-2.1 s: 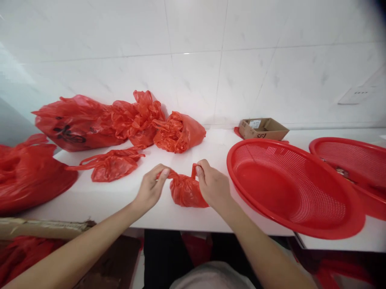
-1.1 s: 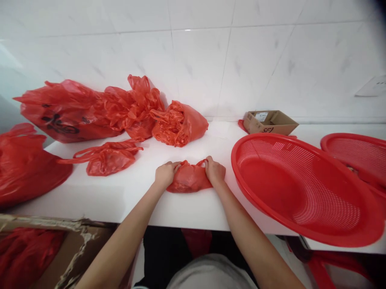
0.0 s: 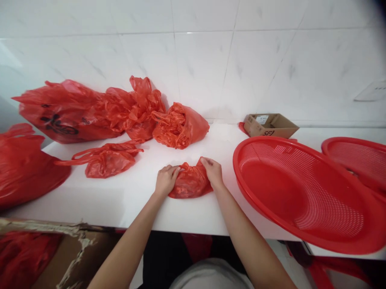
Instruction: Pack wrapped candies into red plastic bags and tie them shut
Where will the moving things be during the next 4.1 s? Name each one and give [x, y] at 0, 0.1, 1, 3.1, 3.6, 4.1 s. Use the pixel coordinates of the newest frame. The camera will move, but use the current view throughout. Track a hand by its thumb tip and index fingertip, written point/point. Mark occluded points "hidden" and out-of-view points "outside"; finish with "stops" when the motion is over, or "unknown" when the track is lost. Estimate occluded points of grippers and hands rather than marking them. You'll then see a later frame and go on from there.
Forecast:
left hand: [179, 168]/[181, 169] [174, 167]/[178, 171] [193, 176]/[191, 175] unknown
right hand: [201, 158]/[201, 160] [205, 156]/[205, 158] [215, 155]/[217, 161] [203, 163]/[209, 161] [196, 216]/[189, 216] unknown

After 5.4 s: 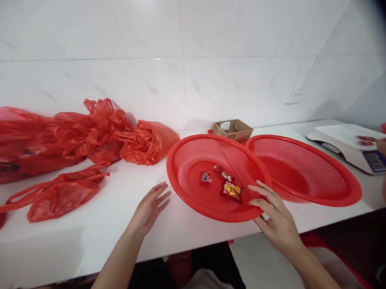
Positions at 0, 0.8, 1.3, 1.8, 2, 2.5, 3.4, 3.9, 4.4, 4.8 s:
red plastic colander basket: [218, 177] [241, 167] stops
red plastic bag with loop handles: hidden hidden [141, 139] [148, 150] [157, 182] [156, 200] [157, 210] [159, 202] [174, 210] [186, 214]
black, white and red wrapped candy: [206, 177] [220, 172] [229, 169] stops
dark maroon candy packet: [226, 175] [241, 175] [251, 175] stops
yellow and red candy packet: [232, 191] [240, 187] [244, 185] stops
small red wrapped candy: [217, 169] [233, 167] [244, 166] [244, 166] [244, 166] [244, 166] [244, 166] [244, 166] hidden hidden
left hand: [164, 188]/[167, 185] [144, 189]/[145, 185] [162, 167]/[162, 155] [143, 162]/[144, 156] [144, 186]/[147, 176] [143, 200]/[143, 201] [157, 215]/[160, 206] [124, 230]/[134, 212] [144, 220]/[146, 207] [154, 219]/[148, 198]
right hand: [255, 210]/[249, 207] [201, 186]/[200, 173] [135, 131]/[138, 129] [161, 136]/[160, 139] [163, 161]/[165, 161] [177, 181]/[174, 176] [170, 202]/[166, 207] [183, 196]/[174, 185] [215, 162]/[207, 155] [222, 165]/[216, 160]

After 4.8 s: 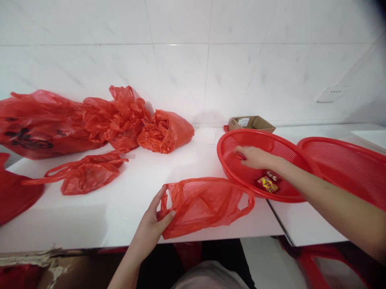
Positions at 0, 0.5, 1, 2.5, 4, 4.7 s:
red plastic bag with loop handles: [204, 206] [204, 203] [203, 204] [194, 204] [180, 211] [181, 210]
dark maroon candy packet: [272, 176] [272, 176] [272, 176] [272, 176] [195, 176] [172, 206]
yellow and red candy packet: [268, 185] [268, 185] [268, 185] [268, 185] [268, 185] [253, 181]
small red wrapped candy: hidden hidden [259, 164] [169, 222] stops
left hand: [175, 206]/[167, 185] [180, 207]/[169, 184] [174, 210]/[164, 187] [173, 206]/[162, 185] [153, 209]/[144, 191] [155, 209]/[146, 191]
right hand: [242, 162]/[236, 157] [228, 164]/[221, 157] [260, 166]/[257, 165] [230, 163]/[228, 162] [200, 177]/[198, 170] [250, 183]/[243, 174]

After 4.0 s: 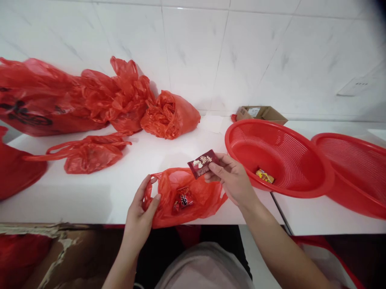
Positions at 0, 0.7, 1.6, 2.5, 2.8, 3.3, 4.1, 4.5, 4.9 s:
red plastic bag with loop handles: [186, 197] [187, 196] [183, 197] [184, 199] [183, 191] [188, 189] [183, 201] [179, 181] [179, 181]
dark maroon candy packet: [203, 164] [178, 192] [178, 192] [176, 194] hidden hidden hidden hidden hidden
yellow and red candy packet: [265, 176] [261, 173] [197, 187] [201, 187] hidden hidden hidden hidden hidden
left hand: [159, 193]/[149, 175] [161, 194]/[151, 175] [161, 195]/[151, 176] [149, 195]/[148, 199] [107, 141]/[110, 133] [109, 111]/[116, 104] [199, 134]/[200, 161] [184, 136]/[192, 149] [170, 157]/[181, 159]
right hand: [211, 164]/[208, 157] [257, 174]/[250, 165] [199, 189]/[191, 176] [237, 183]/[231, 178] [257, 130]/[253, 122] [273, 103]/[275, 89] [193, 125]/[188, 119] [195, 166]/[197, 169] [193, 142]/[184, 137]

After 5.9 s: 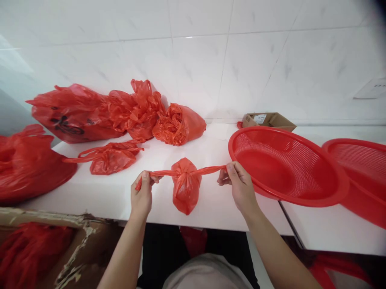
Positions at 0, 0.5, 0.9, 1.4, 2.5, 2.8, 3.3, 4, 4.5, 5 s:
red plastic bag with loop handles: [186, 185] [188, 176] [189, 176] [189, 173] [191, 175] [192, 174] [191, 175] [190, 174] [189, 172] [188, 175]
left hand: [146, 172]/[156, 182] [178, 169]/[177, 164] [183, 172]/[181, 164] [184, 167]/[182, 162] [183, 184]/[186, 181] [179, 189]/[184, 186] [188, 176]/[178, 164] [190, 165]/[188, 158] [177, 159]/[174, 157] [164, 144]/[168, 153]
right hand: [229, 166]/[225, 176] [192, 176]/[194, 167] [196, 177]/[195, 170] [196, 172]/[197, 174] [197, 164]/[197, 170] [202, 160]/[206, 169] [205, 156]/[204, 160] [191, 162]/[189, 157] [201, 154]/[195, 151] [200, 154]/[189, 169]

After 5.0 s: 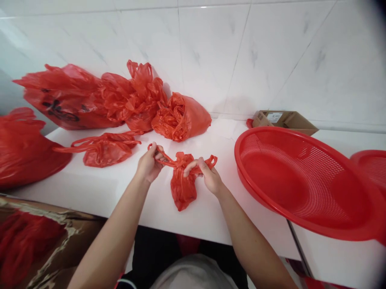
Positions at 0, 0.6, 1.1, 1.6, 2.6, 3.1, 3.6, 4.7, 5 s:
red plastic bag with loop handles: [184, 181] [166, 181] [164, 181] [148, 172] [100, 164] hidden hidden [94, 146] hidden
crumpled red plastic bag: hidden hidden hidden hidden hidden hidden hidden [175, 105] [157, 86]
left hand: [159, 140]/[164, 152] [153, 138]/[152, 139] [154, 170]/[167, 172] [138, 162]/[145, 159] [97, 158]/[101, 152] unknown
right hand: [200, 158]/[185, 174] [175, 178]/[171, 195] [197, 159]/[191, 159] [196, 159]/[194, 160] [188, 167]/[188, 167] [188, 167]/[188, 168] [188, 167]/[186, 168] [186, 170]/[181, 169] unknown

